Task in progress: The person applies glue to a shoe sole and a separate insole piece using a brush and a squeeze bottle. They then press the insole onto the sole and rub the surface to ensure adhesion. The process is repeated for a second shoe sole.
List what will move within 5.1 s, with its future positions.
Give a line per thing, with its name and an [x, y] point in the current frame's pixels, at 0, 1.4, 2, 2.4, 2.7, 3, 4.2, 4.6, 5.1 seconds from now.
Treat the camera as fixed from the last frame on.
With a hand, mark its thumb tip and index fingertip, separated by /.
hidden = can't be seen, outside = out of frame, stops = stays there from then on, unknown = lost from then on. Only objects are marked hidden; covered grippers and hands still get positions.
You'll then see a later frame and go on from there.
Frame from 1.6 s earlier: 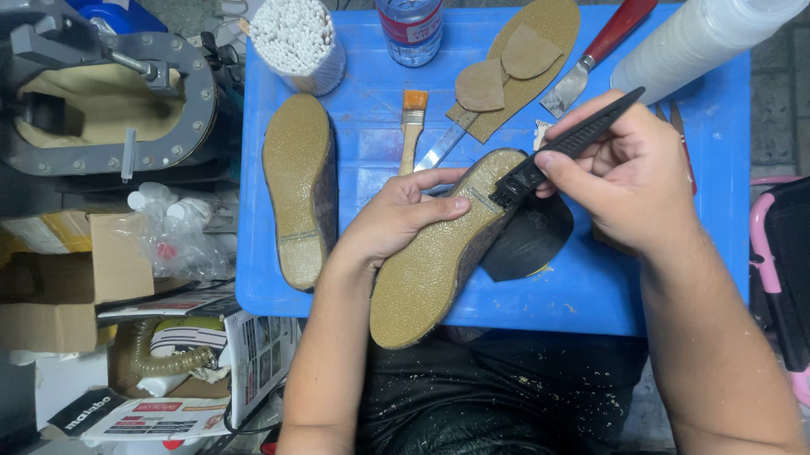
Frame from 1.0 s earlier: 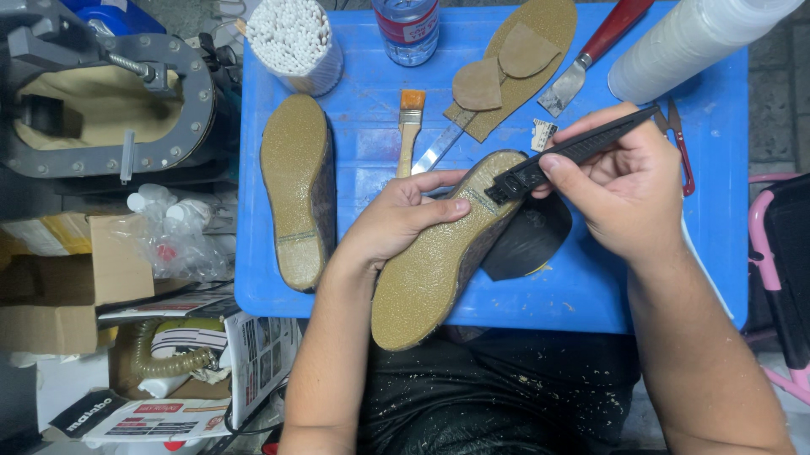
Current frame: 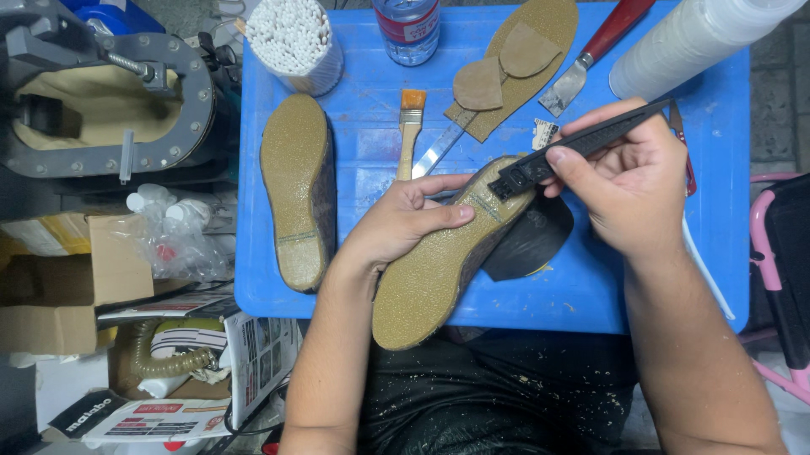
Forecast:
black plastic brush: [577, 148] [607, 159] [598, 130] [633, 156] [615, 151] [598, 131] [512, 123] [549, 118] [614, 102]
left hand: [471, 214]/[476, 184] [463, 206]/[462, 164] [464, 217]/[465, 175] [460, 205]/[460, 167] [461, 207]/[460, 168] [465, 216]/[468, 175] [470, 230]/[473, 189] [468, 229]/[472, 188] [465, 227]/[468, 185]
right hand: [555, 154]/[572, 131] [592, 149]/[626, 143] [590, 130]/[620, 109] [629, 145]/[656, 134] [605, 140]/[634, 133] [584, 135]/[604, 108] [501, 129]/[516, 106] [542, 104]/[568, 95] [602, 92]/[636, 89]

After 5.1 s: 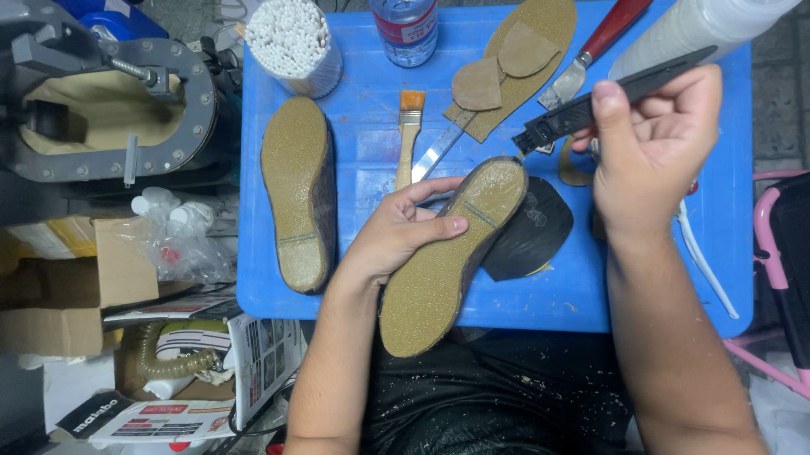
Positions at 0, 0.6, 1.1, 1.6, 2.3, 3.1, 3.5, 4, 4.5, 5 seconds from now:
shoe with tan sole: [447, 258] [446, 248] [452, 239] [456, 236] [461, 231] [452, 230] [455, 223] [396, 179] [398, 147] [385, 165]
black plastic brush: [613, 99] [628, 121] [583, 156] [612, 160] [559, 170] [683, 186] [521, 263] [486, 200] [526, 182] [538, 153]
left hand: [464, 225]/[467, 183] [457, 212]/[457, 173] [455, 202]/[449, 160] [453, 198]/[444, 156] [457, 196]/[444, 153] [444, 202]/[443, 153] [441, 201]/[443, 165] [426, 206]/[343, 129] [425, 165]/[339, 101] [360, 219]/[303, 175]
right hand: [600, 88]/[634, 85] [617, 108]/[651, 108] [589, 137]/[621, 155] [607, 150]/[639, 169] [564, 158]/[591, 179] [688, 155]/[711, 139] [498, 220]/[493, 230] [456, 161]/[440, 155] [512, 138]/[483, 133] [575, 101]/[535, 114]

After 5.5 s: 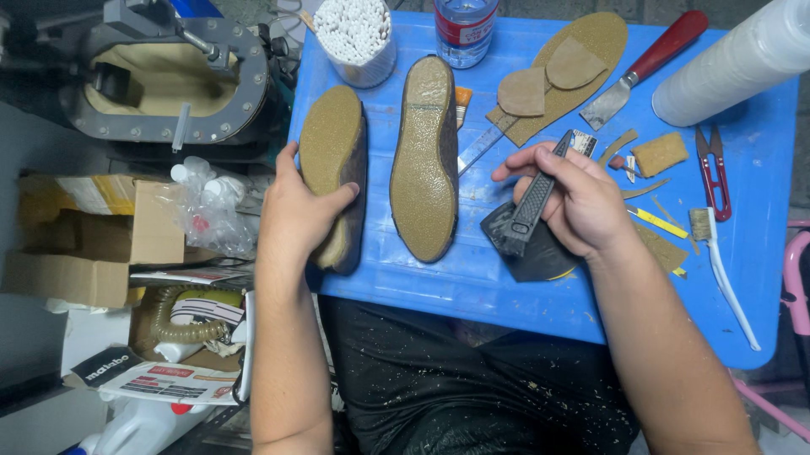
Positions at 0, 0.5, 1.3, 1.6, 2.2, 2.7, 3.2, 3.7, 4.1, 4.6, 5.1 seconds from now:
shoe with tan sole: [425, 159] [425, 159] [393, 139] [397, 154] stops
shoe with tan sole: [334, 174] [471, 159] [538, 141] [546, 145] [558, 117] [556, 112] [538, 113] stops
black plastic brush: [535, 196] [507, 229] [586, 144] [589, 150] [647, 186] [696, 122] [734, 191] [734, 206] [732, 208] [733, 208] [748, 226]
white squeeze glue bottle: [737, 64] [737, 64] [737, 64] [737, 64] [737, 64] [769, 53] [780, 114] [740, 141] [736, 140] [737, 140] [749, 156]
left hand: [355, 186]/[290, 136] [496, 207]/[386, 99] [407, 189]/[339, 109] [472, 189]/[445, 142] [543, 189]/[536, 117] [501, 142]/[516, 124] [494, 140]/[507, 130] stops
right hand: [546, 150]/[518, 160] [510, 186]/[472, 175] [574, 161]/[538, 135] [577, 156]/[543, 134] [657, 145]/[626, 143] outside/[669, 50] outside/[745, 120] [684, 174]/[694, 138] [678, 171]/[686, 147] [676, 167]/[689, 147] [691, 184]/[700, 154]

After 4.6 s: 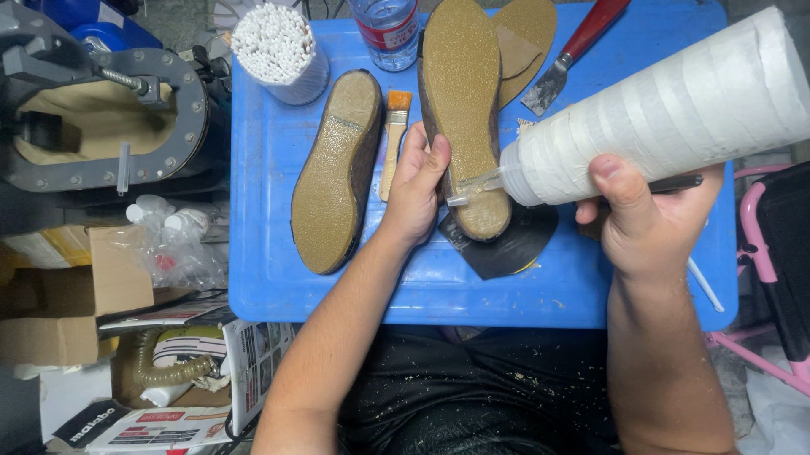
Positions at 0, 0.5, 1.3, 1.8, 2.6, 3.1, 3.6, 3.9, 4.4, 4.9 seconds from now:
black plastic brush: [666, 186] [682, 203] [668, 201] [602, 199] [681, 73] [619, 170] [599, 168] [584, 169] [599, 169] [626, 162]
white squeeze glue bottle: [656, 119] [669, 135] [662, 132] [616, 128] [721, 13] [702, 34] stops
left hand: [439, 138]/[451, 127] [436, 137]/[448, 125] [437, 138]/[451, 124] [441, 137]/[449, 124] [463, 156]/[449, 117] [468, 160]/[452, 118] [468, 160]/[448, 116] [470, 161]/[448, 116] [469, 158]/[445, 114] [469, 158]/[445, 111]
right hand: [605, 151]/[619, 128] [621, 167]/[630, 134] [606, 169]/[620, 135] [673, 116]/[606, 119] [767, 1]/[673, 5] [745, 105]/[641, 141] [585, 165]/[591, 151] [569, 165]/[580, 151] [578, 162]/[589, 148] [606, 153]/[614, 148]

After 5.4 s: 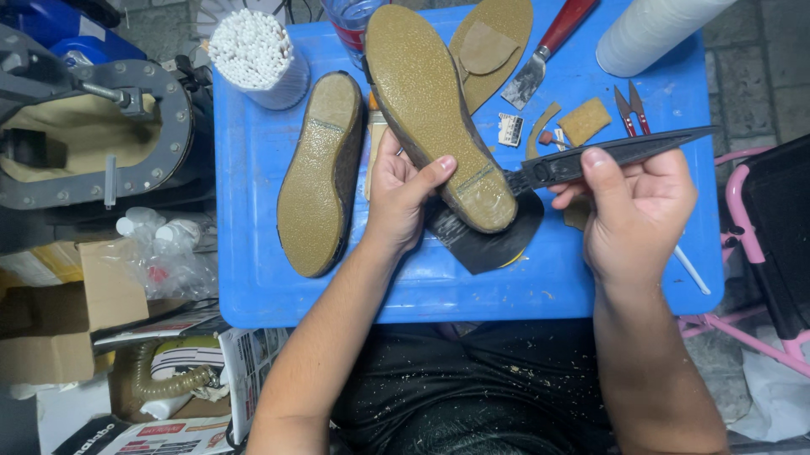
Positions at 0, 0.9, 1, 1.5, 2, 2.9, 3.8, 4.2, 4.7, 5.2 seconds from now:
shoe with tan sole: [435, 120] [410, 163] [406, 170] [413, 181] [415, 184] [489, 219] [470, 223] stops
black plastic brush: [607, 157] [633, 149] [657, 144] [640, 156] [654, 157] [589, 224] [616, 105] [586, 97] [552, 103] [580, 143]
left hand: [450, 162]/[427, 111] [451, 193]/[430, 161] [451, 192]/[432, 162] [461, 196]/[433, 165] [464, 195]/[427, 165] [453, 224]/[463, 203] [477, 217]/[440, 124] stops
right hand: [594, 156]/[604, 141] [622, 138]/[635, 133] [640, 133]/[649, 132] [627, 148]/[635, 152] [655, 146]/[656, 154] [563, 151]/[548, 167] [637, 78]/[590, 85] [566, 82]/[558, 86] [544, 87]/[538, 87] [564, 130]/[559, 129]

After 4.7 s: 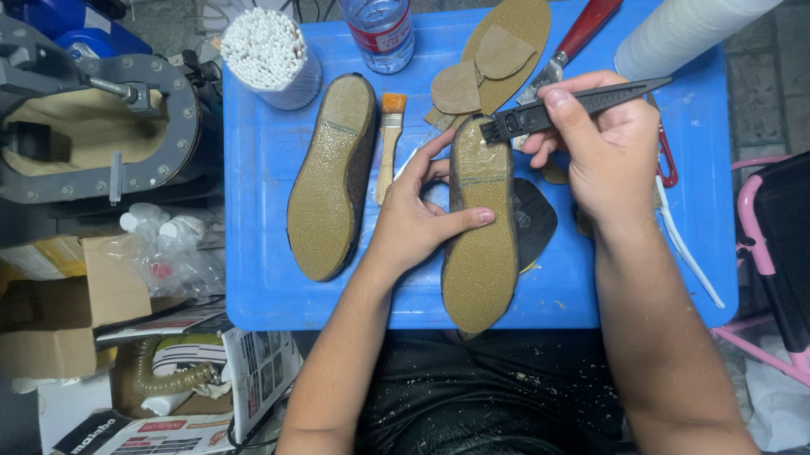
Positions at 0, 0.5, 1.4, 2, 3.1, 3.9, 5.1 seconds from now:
black plastic brush: [573, 109] [600, 150] [587, 162] [602, 157] [541, 89] [526, 182] [542, 142]
right hand: [566, 91]/[560, 91] [585, 136]/[579, 135] [572, 150]/[568, 142] [586, 148]/[580, 142] [508, 99]/[532, 90] [500, 184]/[519, 171] [517, 149]/[531, 144]

